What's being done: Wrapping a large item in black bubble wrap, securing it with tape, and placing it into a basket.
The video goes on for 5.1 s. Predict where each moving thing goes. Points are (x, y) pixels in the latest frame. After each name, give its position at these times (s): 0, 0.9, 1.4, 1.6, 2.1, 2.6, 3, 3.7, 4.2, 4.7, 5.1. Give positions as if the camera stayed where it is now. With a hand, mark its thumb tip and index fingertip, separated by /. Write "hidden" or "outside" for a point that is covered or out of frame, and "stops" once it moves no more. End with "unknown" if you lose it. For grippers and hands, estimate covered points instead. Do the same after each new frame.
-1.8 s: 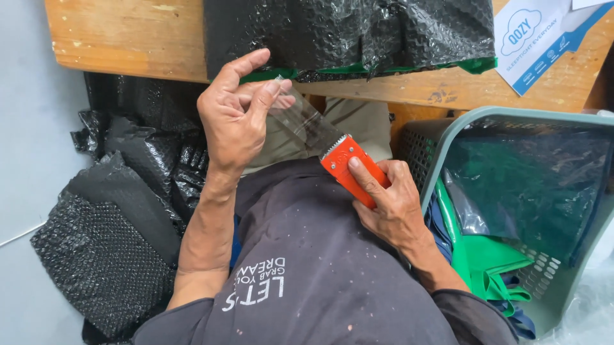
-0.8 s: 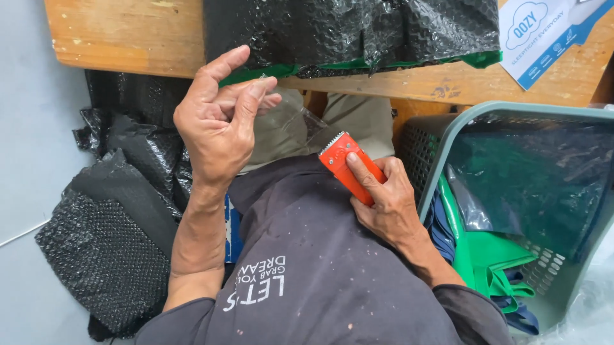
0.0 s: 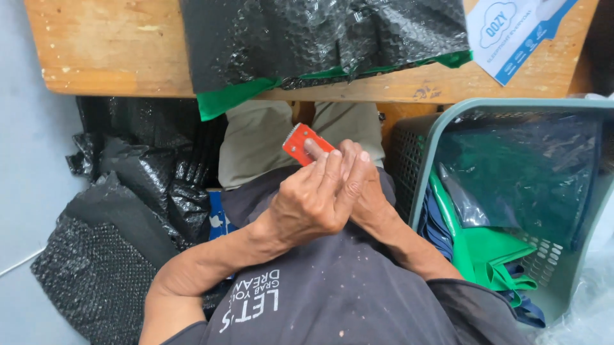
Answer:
red tape dispenser with tape roll: (310, 149) (324, 136) (328, 132) (323, 139) (516, 108) (512, 46) (517, 53) stops
large green item in black bubble wrap: (324, 40) (324, 40) (324, 40) (324, 40) (324, 40) (324, 40) (324, 40) (324, 40) (324, 40) (327, 37) (336, 37)
strip of clear tape: hidden hidden hidden (385, 154) (360, 133) (333, 112) (363, 120) (376, 178) (373, 126) (364, 118) (351, 120)
left hand: (345, 174)/(368, 156) (381, 185)/(408, 157) (380, 180)/(415, 152) (429, 253)/(437, 237) (348, 125)/(342, 83) (294, 122)/(308, 82) (287, 117)/(313, 92) (268, 121)/(272, 102) (296, 87)/(290, 83) (304, 78)/(297, 75) (308, 79)/(306, 71)
right hand: (327, 166)/(331, 149) (347, 143)/(346, 119) (337, 157)/(329, 124) (332, 161)/(321, 126) (510, 132)/(551, 73) (523, 52)/(534, 28) (335, 167)/(376, 142) (420, 181)/(408, 182) (380, 140)/(382, 123) (368, 136)/(373, 119) (354, 124)/(360, 105)

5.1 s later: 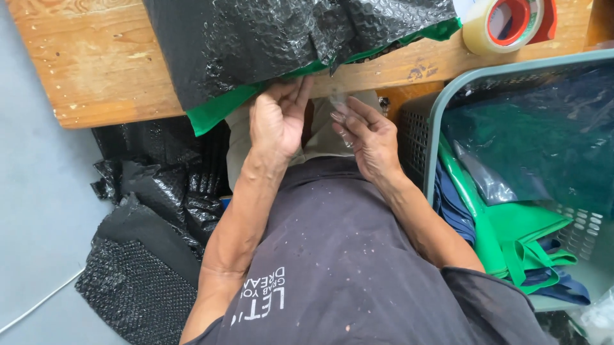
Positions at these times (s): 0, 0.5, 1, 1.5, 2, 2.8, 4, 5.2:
large green item in black bubble wrap: (301, 38) (302, 39) (301, 42) (305, 42) (302, 45) (303, 47) (293, 50) (285, 51)
strip of clear tape: (342, 115) (335, 110) (327, 104) (319, 99) (320, 102) (314, 101) hidden hidden
left hand: (291, 81)/(288, 74) (285, 82)/(282, 76) (289, 92)/(289, 81) (273, 82)/(276, 70) (306, 102)/(295, 80) (321, 51)/(321, 55) (298, 62)/(302, 62) (302, 77)/(296, 66)
right hand: (345, 118)/(349, 98) (314, 87)/(315, 68) (317, 83)/(315, 71) (329, 99)/(333, 84) (330, 109)/(331, 101) (326, 103)/(325, 100) (326, 98)/(311, 100) (311, 68)/(308, 74)

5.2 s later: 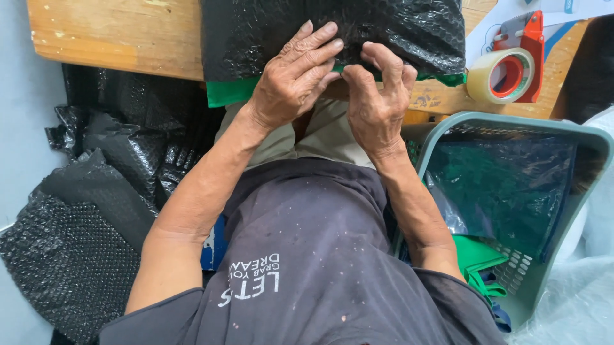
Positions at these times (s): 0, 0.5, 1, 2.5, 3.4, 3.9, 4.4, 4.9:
large green item in black bubble wrap: (333, 40) (331, 36) (335, 34) (332, 33) (333, 36) (337, 38) (342, 34) (346, 21)
left hand: (340, 70)/(338, 58) (332, 53)/(323, 36) (324, 39)/(328, 37) (333, 34)/(338, 24) (318, 78)/(323, 60) (311, 69)/(304, 77) (330, 102)/(318, 76) (309, 73)/(308, 81)
right hand: (353, 64)/(349, 69) (350, 39)/(384, 36) (333, 41)/outside (338, 44)/outside (322, 57)/outside (344, 64)/outside (390, 88)/(347, 68) (400, 70)/(355, 33)

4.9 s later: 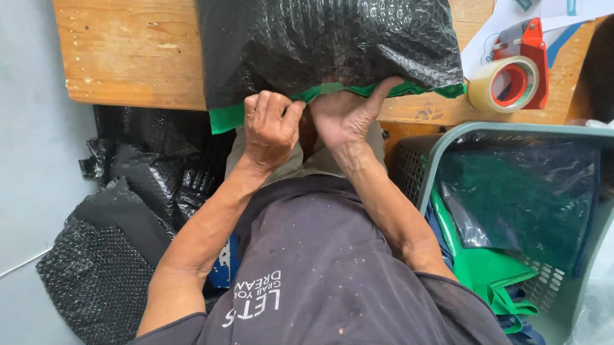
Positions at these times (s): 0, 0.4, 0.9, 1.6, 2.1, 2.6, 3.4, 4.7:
large green item in black bubble wrap: (330, 50) (329, 50) (325, 47) (327, 46) (310, 49) (302, 47) (312, 46) (309, 55)
left hand: (298, 101)/(299, 108) (296, 103)/(297, 112) (313, 121)/(304, 107) (328, 67)/(319, 64) (312, 62)/(302, 57) (324, 81)/(330, 70) (380, 107)/(372, 112) (394, 101)/(385, 113)
right hand: (388, 90)/(343, 58) (386, 88)/(344, 60) (348, 68)/(330, 61) (346, 58)/(323, 52) (335, 67)/(325, 66) (402, 99)/(455, 72) (420, 89)/(443, 89) (403, 70)/(418, 55)

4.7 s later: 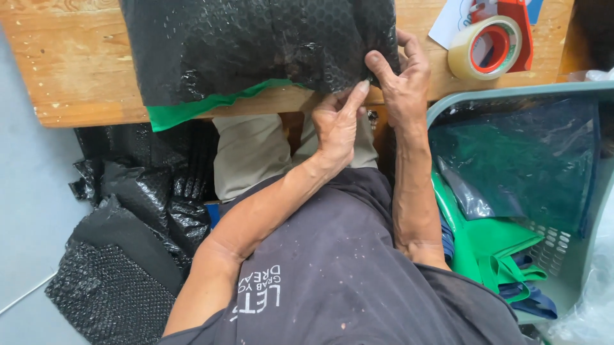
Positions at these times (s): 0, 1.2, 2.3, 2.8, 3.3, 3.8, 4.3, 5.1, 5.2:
red tape dispenser with tape roll: (492, 42) (492, 42) (493, 44) (427, 116) (325, 159) (325, 175) (321, 167) (319, 173) (316, 171)
large green item in black bubble wrap: (264, 50) (249, 41) (247, 36) (246, 57) stops
left hand: (364, 85)/(357, 99) (272, 53)/(273, 61) (352, 75)/(350, 74) (321, 104)/(374, 101) (300, 124)/(303, 117) (250, 119)/(258, 117) (270, 133)/(274, 127) (243, 127)/(250, 122) (247, 127)/(253, 123)
right hand: (368, 52)/(383, 33) (344, 53)/(357, 42) (501, 42)/(530, 28) (441, 127)/(455, 126) (338, 173)/(315, 148) (338, 195)/(312, 163) (337, 190)/(308, 156) (332, 194)/(306, 162) (331, 192)/(305, 161)

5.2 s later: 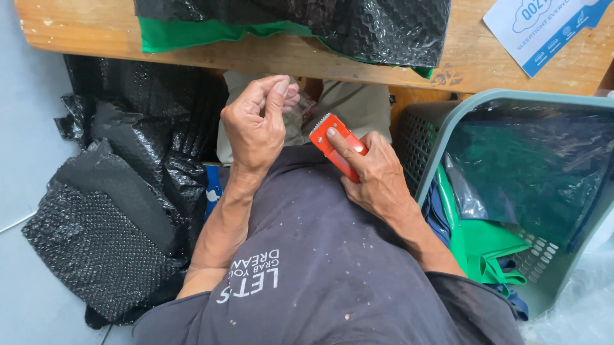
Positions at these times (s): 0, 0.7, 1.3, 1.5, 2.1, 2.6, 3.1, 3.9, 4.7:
red tape dispenser with tape roll: (339, 146) (332, 118) (428, 134) (547, 79) (551, 43) stops
large green item in black bubble wrap: (293, 20) (293, 20) (293, 20) (293, 20) (293, 20) (293, 20) (293, 20) outside outside
strip of clear tape: (303, 103) (339, 112) (381, 121) (397, 125) (401, 112) (414, 144) (463, 127) (405, 98) (414, 78)
left hand: (283, 82)/(289, 80) (347, 139)/(353, 126) (372, 155)/(380, 138) (353, 124)/(363, 103) (340, 81)/(374, 91) (424, 115)/(420, 134) (413, 90)/(389, 71) (423, 52)/(432, 46) (419, 46)/(427, 39)
right hand: (349, 171)/(331, 133) (336, 152)/(347, 142) (421, 157)/(451, 104) (537, 93)/(594, 39) (412, 132)/(463, 102) (424, 174)/(425, 177) (491, 166)/(483, 170) (414, 105)/(414, 90) (436, 89)/(419, 74)

